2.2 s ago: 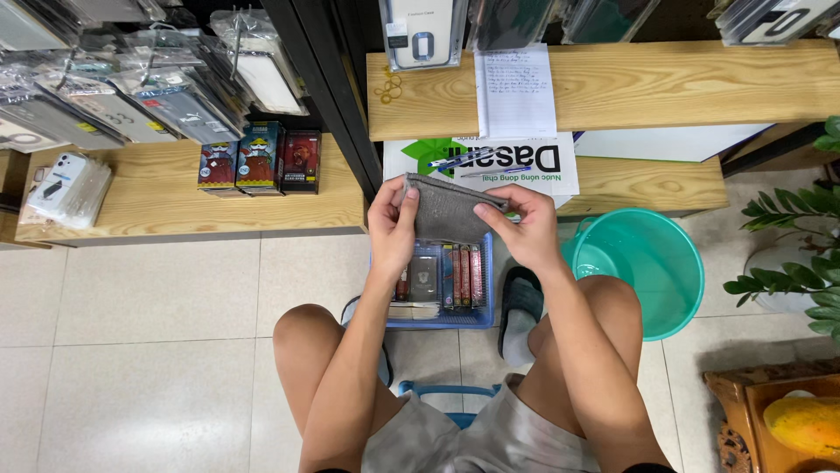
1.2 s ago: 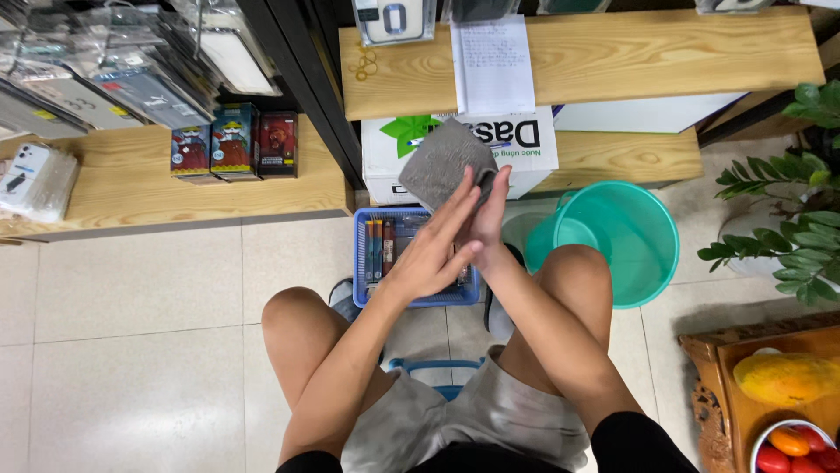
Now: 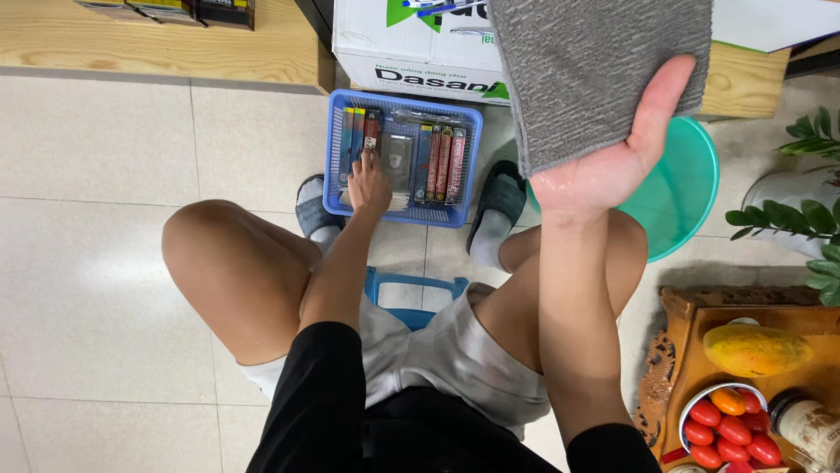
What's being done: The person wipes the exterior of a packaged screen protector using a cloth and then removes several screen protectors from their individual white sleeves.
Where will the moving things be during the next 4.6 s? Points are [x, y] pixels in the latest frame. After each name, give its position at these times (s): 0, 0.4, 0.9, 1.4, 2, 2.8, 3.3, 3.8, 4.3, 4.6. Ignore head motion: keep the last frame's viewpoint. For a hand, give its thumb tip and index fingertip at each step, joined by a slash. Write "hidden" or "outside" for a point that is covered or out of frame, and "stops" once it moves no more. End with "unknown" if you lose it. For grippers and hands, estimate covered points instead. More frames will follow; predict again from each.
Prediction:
grey cleaning cloth: [597, 72] [573, 73] [553, 80] [544, 81] [499, 82] [361, 133] [379, 160] [423, 85] [477, 30] [418, 111]
red and black screen protector box: [371, 137] [371, 125] [378, 128] [343, 154] [283, 226] [143, 155] [69, 134] [215, 177] [263, 242] [148, 153]
left hand: [389, 178]/[375, 150] [381, 166]/[373, 128] [380, 173]/[371, 129] [367, 148]/[352, 145] [326, 134]/[328, 62] [274, 23]/[319, 30] [199, 34]/outside [355, 73]/[347, 16] [424, 159]/[442, 98] [205, 63]/outside
right hand: [684, 74]/[642, 6] [661, 71]/[613, 7] [638, 74]/[593, 14] [635, 72]/[577, 11] [560, 69]/[501, 12] [333, 184]/[350, 116] [410, 159]/[387, 131] [412, 146]/[392, 94] [554, 49]/[488, 6] [478, 83]/[405, 57]

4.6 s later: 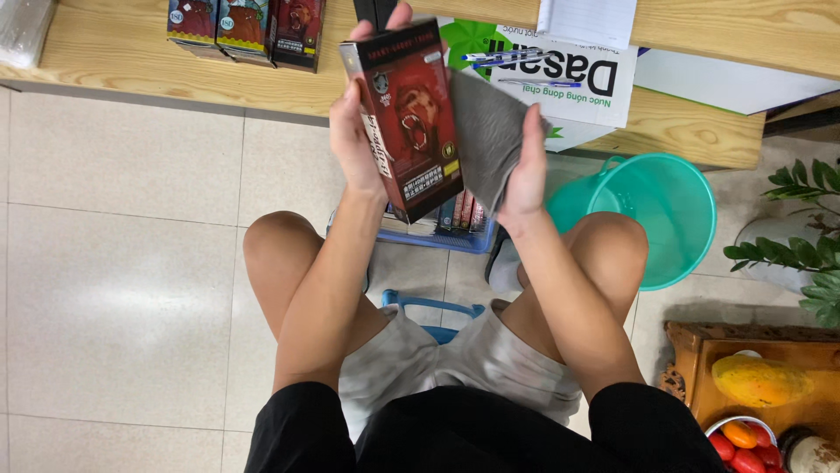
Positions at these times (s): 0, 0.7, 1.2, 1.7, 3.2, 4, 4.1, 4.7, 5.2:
grey cleaning cloth: [488, 134] [474, 149] [555, 83] [471, 174] [522, 108] [485, 147] [502, 139] [558, 78] [507, 122]
red and black screen protector box: [407, 118] [424, 107] [487, 165] [413, 93] [446, 107] [441, 116] [461, 126] [484, 148] [459, 134]
left hand: [363, 83]/[388, 29] [412, 72]/[369, 31] [492, 137]/[477, 78] [365, 70]/[352, 56] [411, 66]/[442, 81] [425, 76]/[387, 36] [449, 88]/[425, 50] [504, 140]/[470, 65] [471, 144]/[466, 117]
right hand: [543, 112]/[480, 93] [451, 155]/[474, 98] [561, 89]/[567, 43] [507, 145]/[470, 123] [581, 100]/[525, 79] [450, 161]/[481, 107] [466, 153]/[489, 101] [582, 87]/[576, 70] [486, 138]/[483, 87]

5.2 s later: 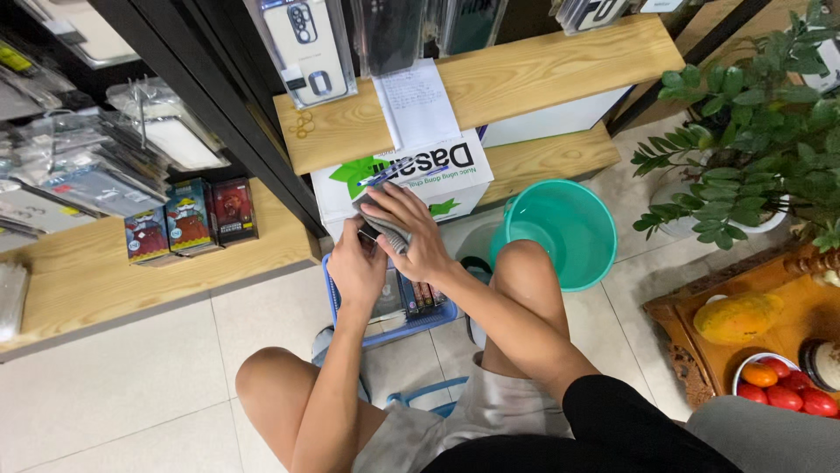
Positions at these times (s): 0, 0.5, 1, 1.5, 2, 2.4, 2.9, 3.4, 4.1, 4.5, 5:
grey cleaning cloth: [383, 221] [386, 224] [401, 213] [375, 268] [360, 281] [398, 224] [392, 228] [367, 244] [391, 186] [408, 208] [397, 205]
red and black screen protector box: [367, 239] [367, 238] [358, 229] [324, 221] [286, 220] [289, 226] [335, 229] [326, 237] [406, 260] [369, 245] [362, 242]
left hand: [380, 242]/[366, 226] [374, 243]/[360, 231] [366, 226]/[323, 211] [308, 217]/[265, 230] [265, 218]/[218, 237] [244, 226]/[215, 235] [266, 228]/[265, 215] [294, 217]/[328, 211] [405, 226]/[398, 212] [334, 214]/[361, 213] [326, 211]/[353, 217]
right hand: [374, 237]/[357, 207] [373, 254]/[352, 222] [408, 187]/[395, 208] [390, 221]/[362, 226] [358, 256]/[348, 254] [416, 190]/[406, 202] [362, 230]/[357, 220] [361, 258]/[342, 234] [420, 193]/[391, 163] [421, 169]/[404, 185] [406, 199]/[405, 205]

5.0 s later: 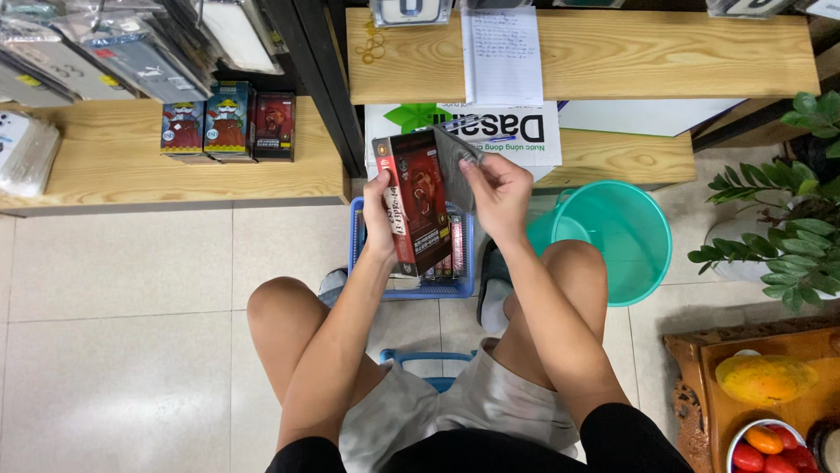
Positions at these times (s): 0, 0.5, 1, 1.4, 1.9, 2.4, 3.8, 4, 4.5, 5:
grey cleaning cloth: [457, 168] [494, 179] [522, 166] [644, 232] [576, 233] stops
red and black screen protector box: [415, 200] [408, 191] [396, 186] [376, 184] [384, 184] [401, 193] [399, 179] [383, 181] [393, 178] [416, 165]
left hand: [385, 155]/[411, 169] [390, 152]/[417, 168] [375, 146]/[401, 165] [349, 157]/[378, 152] [354, 154]/[352, 135] [383, 159]/[380, 132] [424, 201]/[400, 147] [421, 204]/[409, 153] [424, 209]/[428, 154] [427, 186]/[403, 125]
right hand: [469, 164]/[465, 171] [540, 136]/[535, 161] [571, 141]/[584, 156] [736, 193]/[719, 215] [594, 187]/[584, 182] [460, 183]/[456, 172] [417, 194]/[429, 169] [421, 195]/[431, 171] [430, 192]/[448, 177] [428, 201]/[416, 186]

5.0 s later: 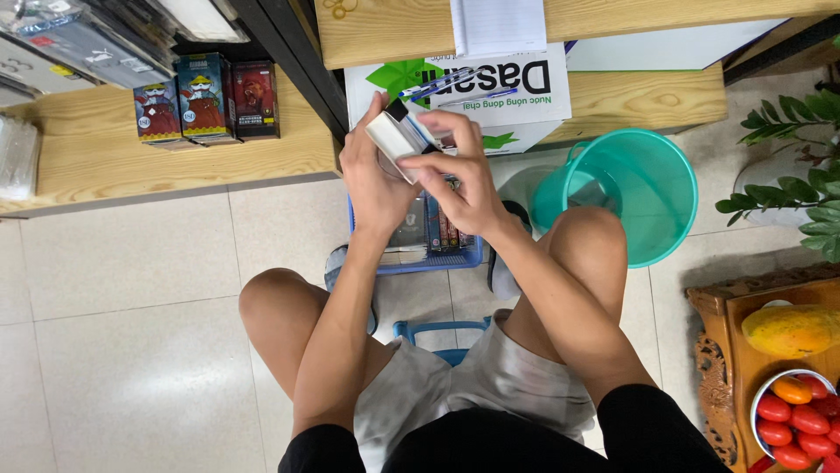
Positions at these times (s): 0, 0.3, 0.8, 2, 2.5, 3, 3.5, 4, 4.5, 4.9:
red and black screen protector box: [400, 142] [402, 149] [401, 152] [376, 163] [399, 163] [414, 108] [434, 105] [453, 118] [419, 106] [361, 104]
stack of screen protectors in white and blue sleeves: hidden [416, 137] [415, 142] [415, 133] hidden hidden hidden hidden hidden [476, 140]
left hand: [417, 162]/[381, 96] [431, 156]/[366, 104] [437, 158]/[399, 133] [441, 171]/[381, 102] [466, 192]/[444, 124] [437, 164]/[414, 128] [446, 170]/[427, 135] [463, 185]/[441, 140] [442, 173]/[421, 131] [397, 154]/[363, 120]
right hand: [416, 184]/[401, 167] [418, 167]/[424, 128] [426, 182]/[445, 177] [444, 160]/[442, 158] [443, 144]/[447, 115] [479, 113]/[444, 110] [486, 114]/[454, 123] [475, 119]/[452, 123] [473, 125]/[458, 127] [470, 124]/[463, 121]

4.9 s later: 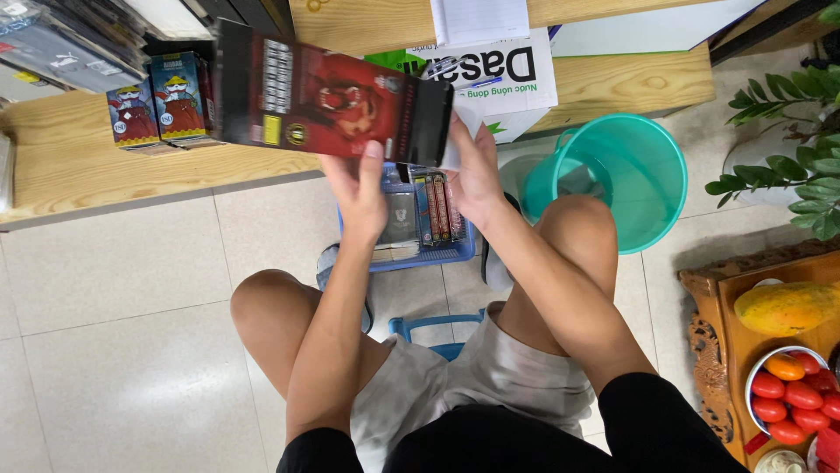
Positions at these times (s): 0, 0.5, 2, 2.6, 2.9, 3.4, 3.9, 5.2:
red and black screen protector box: [331, 100] [277, 123] [386, 213] [349, 293] stops
stack of screen protectors in white and blue sleeves: [459, 131] [421, 106] [433, 101] [389, 156] [403, 146] [452, 166] [408, 120] [377, 143]
left hand: [378, 149]/[341, 116] [261, 133]/[297, 125] [416, 240]/[373, 211] [450, 193]/[377, 118] [459, 198]/[405, 133] [444, 158]/[472, 138] [349, 120]/[310, 88] [383, 118]/[357, 101]
right hand: [451, 115]/[445, 112] [473, 97]/[467, 104] [488, 100]/[475, 94] [451, 120]/[428, 130] [461, 128]/[408, 140] [479, 106]/[421, 115] [442, 164]/[428, 135] [402, 189]/[406, 187]

